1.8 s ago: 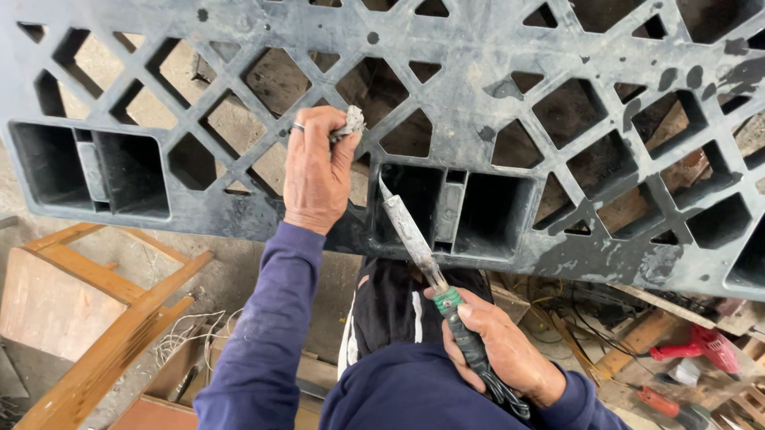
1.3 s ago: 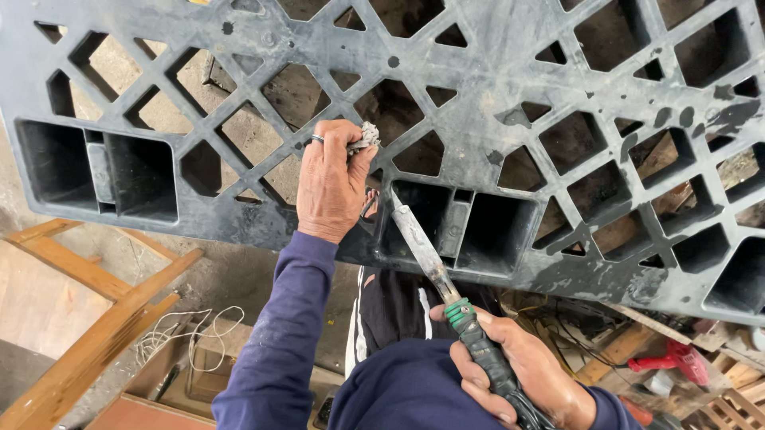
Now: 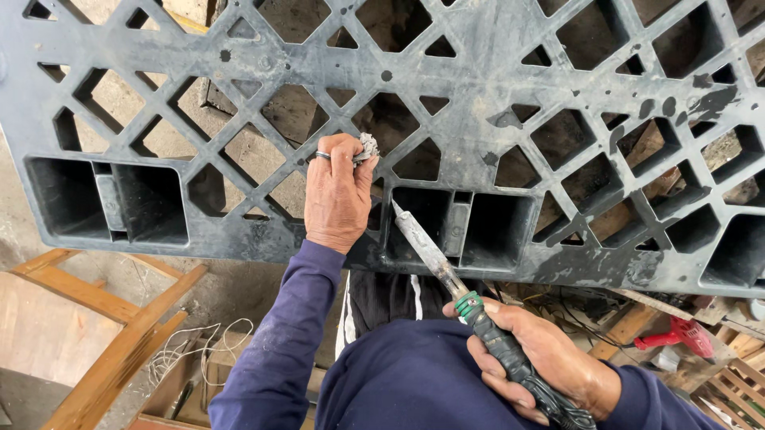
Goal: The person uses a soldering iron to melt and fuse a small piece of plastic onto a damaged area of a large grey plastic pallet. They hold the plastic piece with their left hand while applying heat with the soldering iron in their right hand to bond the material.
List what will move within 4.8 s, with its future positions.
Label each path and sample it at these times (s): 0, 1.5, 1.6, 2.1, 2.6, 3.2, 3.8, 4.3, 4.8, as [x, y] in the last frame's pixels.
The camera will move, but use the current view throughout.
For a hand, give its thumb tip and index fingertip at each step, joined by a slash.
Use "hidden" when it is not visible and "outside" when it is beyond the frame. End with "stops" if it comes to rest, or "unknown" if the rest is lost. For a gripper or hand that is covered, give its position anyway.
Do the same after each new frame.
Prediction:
soldering iron with green taped handle: [467, 305] [453, 298] [455, 300] [454, 296] [457, 293] [463, 291] [474, 307] [477, 275] [490, 284]
small crumpled grey-white scrap: [365, 148] [361, 142] [365, 141] [360, 140] [359, 139] [355, 139] [358, 144] [356, 142] [364, 165]
left hand: [374, 158]/[358, 149] [371, 153]/[354, 144] [372, 152]/[355, 146] [371, 152]/[352, 144] [368, 152]/[350, 144] [365, 152]/[349, 144] [366, 154]/[351, 146] [364, 155]/[347, 147] [374, 185]/[366, 167]
right hand: [486, 304]/[453, 312] [464, 315]/[442, 287] [467, 311]/[444, 286] [468, 309]/[438, 290] [471, 302]/[441, 286] [486, 297]/[444, 296] [499, 312]/[459, 302] [481, 301]/[484, 255] [495, 309]/[497, 266]

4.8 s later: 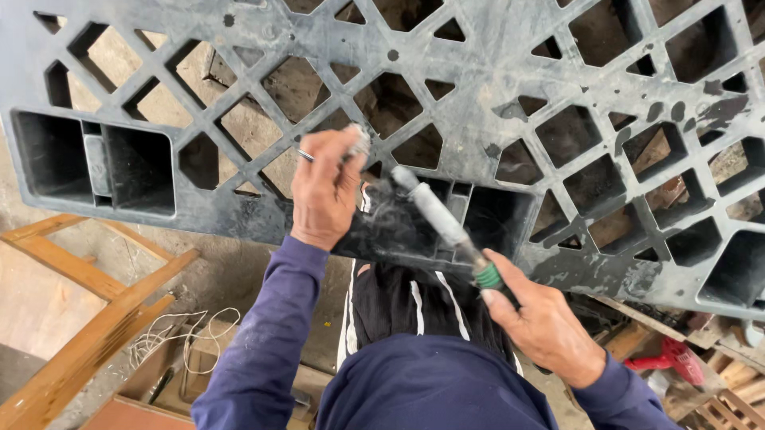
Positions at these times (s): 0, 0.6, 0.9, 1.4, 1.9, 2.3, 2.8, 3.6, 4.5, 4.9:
soldering iron with green taped handle: [485, 274] [521, 317] [476, 308] [444, 315] [435, 307] [435, 312] [438, 307] [438, 298] stops
small crumpled grey-white scrap: [356, 142] [379, 214] [346, 169] [337, 150] [334, 144] [332, 144] [334, 142] [359, 160] [353, 152] [354, 152]
left hand: [366, 164]/[358, 144] [382, 239]/[378, 231] [351, 167]/[344, 164] [344, 153]/[338, 148] [341, 147]/[334, 140] [339, 145]/[331, 138] [341, 145]/[334, 138] [362, 167]/[359, 157] [358, 161]/[352, 150] [359, 162]/[353, 151]
right hand: [490, 299]/[494, 255] [532, 337]/[507, 306] [496, 318]/[459, 300] [462, 322]/[423, 316] [454, 311]/[414, 307] [453, 313]/[412, 302] [454, 313]/[414, 301] [456, 300]/[418, 296] [454, 301]/[414, 301] [453, 298]/[412, 292]

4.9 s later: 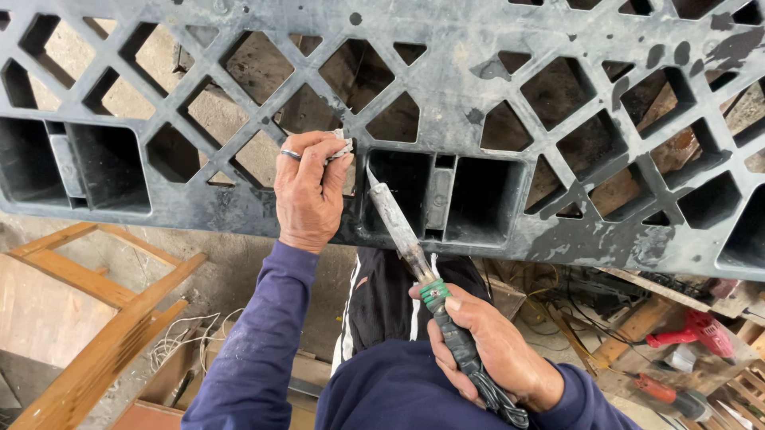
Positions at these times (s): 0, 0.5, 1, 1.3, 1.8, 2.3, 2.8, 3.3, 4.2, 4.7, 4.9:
soldering iron with green taped handle: [434, 293] [430, 314] [422, 312] [426, 323] [426, 336] [421, 306] [422, 310] [419, 317] [421, 290] [430, 279] [437, 278]
right hand: [455, 296]/[411, 291] [454, 315]/[414, 317] [444, 313]/[399, 318] [449, 329]/[404, 337] [444, 347]/[400, 349] [445, 311]/[398, 316] [444, 315]/[403, 325] [442, 323]/[394, 329] [445, 293]/[398, 294] [458, 277]/[406, 286] [464, 280]/[414, 288]

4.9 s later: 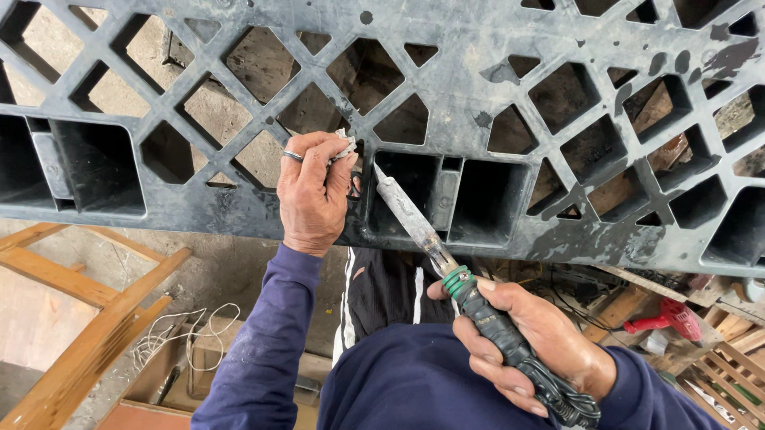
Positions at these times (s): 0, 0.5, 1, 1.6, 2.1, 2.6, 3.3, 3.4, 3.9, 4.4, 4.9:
soldering iron with green taped handle: [459, 281] [496, 294] [533, 288] [541, 230] [494, 173] [474, 149] [450, 193] [450, 197] [442, 202] [443, 200] [429, 210]
small crumpled grey-white scrap: [345, 146] [356, 156] [333, 165] [310, 174] [323, 170] [322, 167] [319, 165] [318, 163] [317, 159] stops
left hand: [351, 156]/[344, 144] [365, 174]/[358, 158] [407, 210]/[400, 205] [321, 176]/[310, 171] [331, 170]/[320, 168] [331, 168]/[321, 167] [329, 164]/[318, 164] [328, 164]/[317, 163] [328, 160]/[316, 159] stops
right hand: [488, 283]/[434, 291] [520, 298]/[472, 287] [553, 305]/[505, 274] [563, 261]/[537, 206] [561, 165]/[490, 146] [561, 136]/[474, 131] [517, 172]/[440, 175] [514, 174]/[440, 178] [504, 188]/[436, 186] [510, 193]/[436, 184] [492, 209]/[423, 200]

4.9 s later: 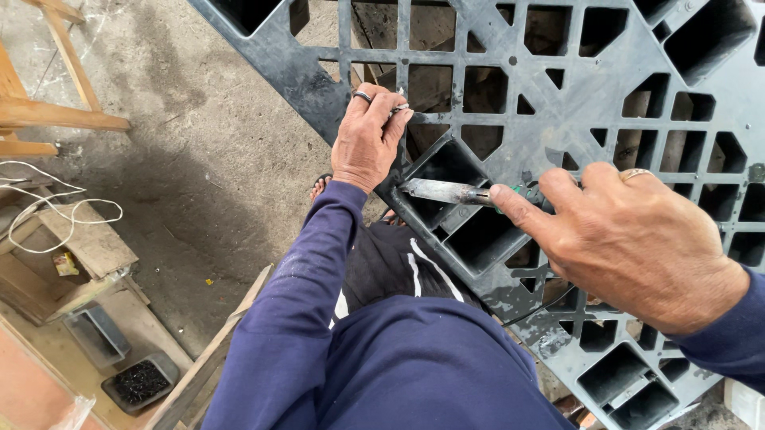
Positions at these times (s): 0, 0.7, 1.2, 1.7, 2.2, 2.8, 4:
soldering iron with green taped handle: [500, 197] [554, 197] [503, 269] [498, 258] [489, 267] [500, 293] [419, 313]
small crumpled grey-white scrap: [402, 104] [398, 102] [399, 102] [397, 101] [395, 101] [418, 129] [483, 114]
left hand: [409, 111]/[400, 103] [405, 111]/[397, 103] [405, 111]/[397, 100] [405, 110]/[398, 101] [405, 109]/[398, 102] [420, 151]/[420, 136] [479, 125]/[478, 117]
right hand: [556, 222]/[503, 186] [591, 230]/[564, 180] [512, 291]/[508, 246] [507, 279]/[502, 235] [491, 283]/[487, 239] [500, 315]/[503, 275] [446, 332]/[396, 322]

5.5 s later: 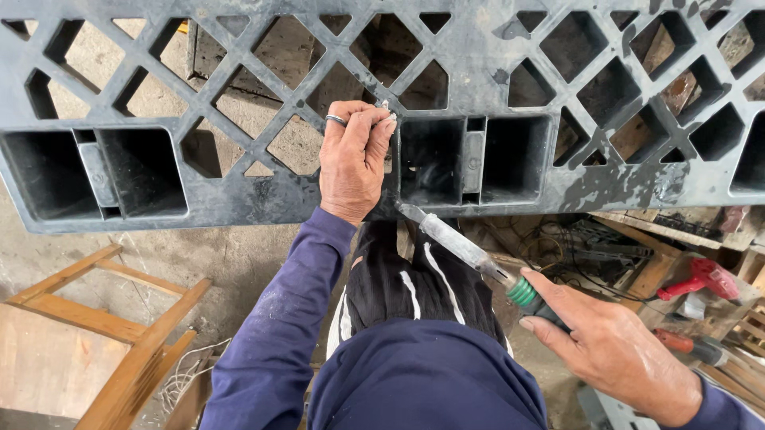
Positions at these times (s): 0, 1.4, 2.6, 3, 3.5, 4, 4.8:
soldering iron with green taped handle: [521, 293] [574, 236] [585, 236] [522, 301] [475, 280] [478, 270] [482, 244]
small crumpled grey-white scrap: [387, 112] [401, 112] [379, 135] [368, 137] [364, 133] [365, 131] [371, 131]
left hand: [392, 123]/[385, 117] [403, 122]/[397, 112] [386, 142]/[376, 135] [378, 152]/[371, 135] [370, 149]/[364, 131] [371, 148]/[364, 131] [378, 141]/[371, 123]
right hand: [525, 325]/[524, 264] [590, 267]/[563, 206] [614, 238]/[587, 250] [554, 305]/[526, 317] [503, 285]/[475, 304] [498, 274]/[487, 306] [510, 239]/[469, 251]

